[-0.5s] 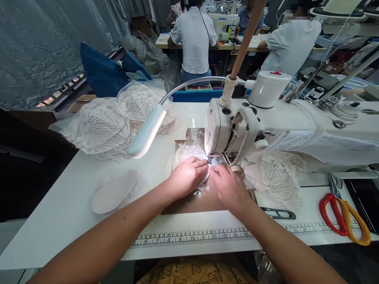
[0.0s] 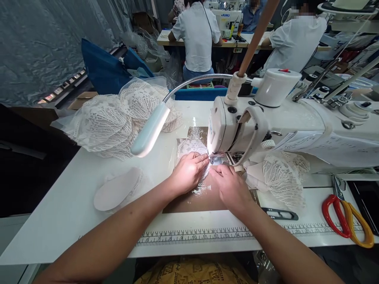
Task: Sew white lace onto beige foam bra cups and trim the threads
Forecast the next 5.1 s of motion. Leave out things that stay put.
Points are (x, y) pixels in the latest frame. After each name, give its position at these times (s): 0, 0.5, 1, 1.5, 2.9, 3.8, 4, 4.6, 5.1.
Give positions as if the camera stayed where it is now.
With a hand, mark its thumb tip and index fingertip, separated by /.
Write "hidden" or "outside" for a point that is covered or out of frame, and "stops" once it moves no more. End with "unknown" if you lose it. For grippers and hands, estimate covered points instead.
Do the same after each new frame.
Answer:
white lace-covered foam bra cup: (192, 159) (190, 162) (198, 197) (200, 195) (192, 178) (189, 177) (189, 177) (191, 174) (190, 165)
left hand: (207, 168)/(212, 163) (195, 175)/(206, 171) (203, 183)/(211, 182) (205, 179)/(212, 169) (203, 186)/(209, 185) (205, 188)/(213, 185) (204, 188)/(214, 182) (199, 181)/(212, 174) (203, 176)/(214, 173)
right hand: (225, 180)/(211, 172) (225, 182)/(211, 175) (223, 182)/(212, 175) (224, 177)/(214, 174) (226, 192)/(216, 194) (226, 189)/(214, 188) (224, 189)/(215, 189) (224, 186)/(214, 186) (223, 180)/(213, 176)

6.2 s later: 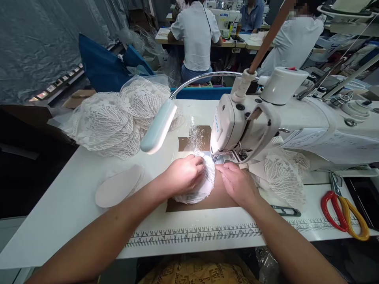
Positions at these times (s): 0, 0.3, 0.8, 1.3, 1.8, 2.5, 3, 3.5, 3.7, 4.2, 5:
white lace-covered foam bra cup: (196, 178) (196, 180) (197, 180) (195, 173) (195, 173) (197, 175) (197, 168) (196, 164) (195, 161) stops
left hand: (204, 173)/(203, 171) (207, 181)/(204, 179) (206, 179)/(207, 176) (203, 179)/(205, 179) (207, 179)/(201, 182) (210, 178)/(206, 179) (207, 171)/(208, 170) (206, 171)/(212, 167) (205, 168)/(210, 163) (206, 179)/(213, 173) (204, 178)/(207, 178)
right hand: (226, 174)/(215, 169) (227, 175)/(216, 170) (224, 176)/(213, 170) (224, 186)/(213, 185) (224, 184)/(212, 179) (225, 177)/(214, 172) (225, 173)/(214, 165) (225, 176)/(214, 170) stops

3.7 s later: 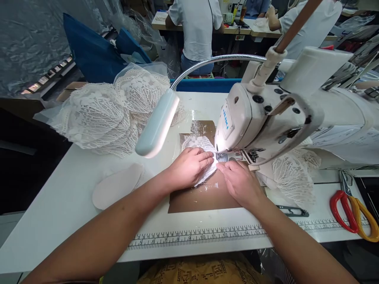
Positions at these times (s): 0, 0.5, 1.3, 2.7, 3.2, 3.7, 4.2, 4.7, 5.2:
white lace-covered foam bra cup: (198, 159) (196, 158) (196, 158) (197, 159) (198, 159) (197, 157) (195, 156) (195, 156) (193, 150)
left hand: (208, 167)/(214, 161) (210, 179)/(217, 172) (208, 178)/(211, 177) (213, 176)/(219, 169) (212, 180)/(217, 177) (210, 178)/(214, 178) (212, 172)/(216, 166) (210, 180)/(214, 178) (209, 171)/(214, 164)
right hand: (230, 174)/(216, 166) (229, 173)/(218, 166) (229, 173)/(216, 168) (229, 173)/(218, 166) (232, 173)/(220, 165) (230, 178)/(217, 174) (230, 175)/(218, 168) (230, 177)/(216, 171) (227, 173)/(214, 163)

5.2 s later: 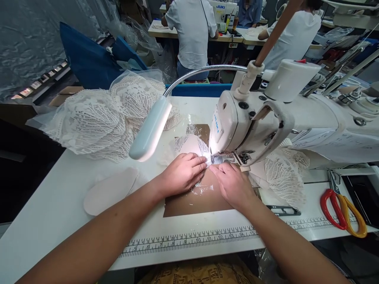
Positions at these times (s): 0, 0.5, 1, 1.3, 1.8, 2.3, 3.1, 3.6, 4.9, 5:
white lace-covered foam bra cup: (189, 154) (181, 146) (171, 147) (168, 140) (186, 188) (190, 198) (191, 197) (192, 196) (190, 206) (190, 207)
left hand: (204, 174)/(209, 167) (200, 166)/(202, 156) (193, 168)/(196, 154) (183, 147)/(184, 135) (193, 169)/(195, 168) (206, 176)/(209, 180) (207, 178)/(206, 179) (207, 175)/(205, 178) (198, 187)/(203, 182) (196, 190)/(203, 183)
right hand: (222, 176)/(210, 166) (223, 176)/(211, 168) (222, 175)/(211, 170) (224, 176)/(212, 172) (219, 177)/(209, 171) (214, 180)/(208, 170) (216, 178)/(211, 171) (217, 178)/(212, 171) (252, 203)/(244, 191) (267, 211)/(257, 198)

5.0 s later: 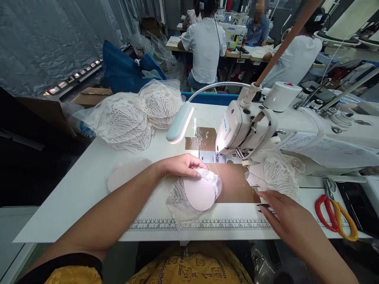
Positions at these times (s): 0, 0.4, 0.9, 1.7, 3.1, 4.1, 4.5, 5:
black thread snips: (266, 207) (270, 206) (226, 191) (219, 184) (223, 183) stops
left hand: (203, 178)/(208, 175) (203, 179)/(206, 177) (207, 180)/(207, 179) (209, 179)/(212, 180) (212, 176)/(214, 181) (216, 177)/(221, 181) stops
right hand: (263, 204)/(256, 194) (274, 209)/(262, 202) (225, 195)/(218, 179) (217, 185)/(216, 173) (222, 184)/(220, 173) (221, 182)/(220, 171) stops

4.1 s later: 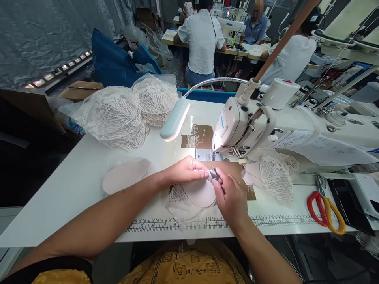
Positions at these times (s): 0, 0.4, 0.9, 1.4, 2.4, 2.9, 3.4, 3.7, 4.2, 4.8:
white lace-covered foam bra cup: (196, 194) (197, 194) (198, 193) (198, 194) (199, 195) (199, 201) (200, 193) (199, 193) (198, 202) (197, 188)
black thread snips: (218, 178) (219, 179) (220, 179) (220, 179) (221, 183) (227, 182) (231, 220) (237, 195) (225, 182) (228, 193)
left hand: (212, 176)/(217, 180) (215, 176)/(216, 183) (214, 175)/(216, 181) (214, 175)/(214, 182) (213, 174)/(207, 182) (213, 183)/(210, 188) (207, 175)/(208, 177) (208, 175)/(207, 178) (214, 185)/(205, 193) (208, 172)/(202, 178)
right hand: (217, 181)/(216, 170) (218, 181)/(218, 169) (219, 181)/(219, 169) (219, 181)/(218, 169) (215, 188)/(215, 175) (218, 177)/(217, 182) (215, 229)/(220, 233) (220, 199)/(226, 205) (216, 180)/(216, 186) (218, 193)/(221, 201)

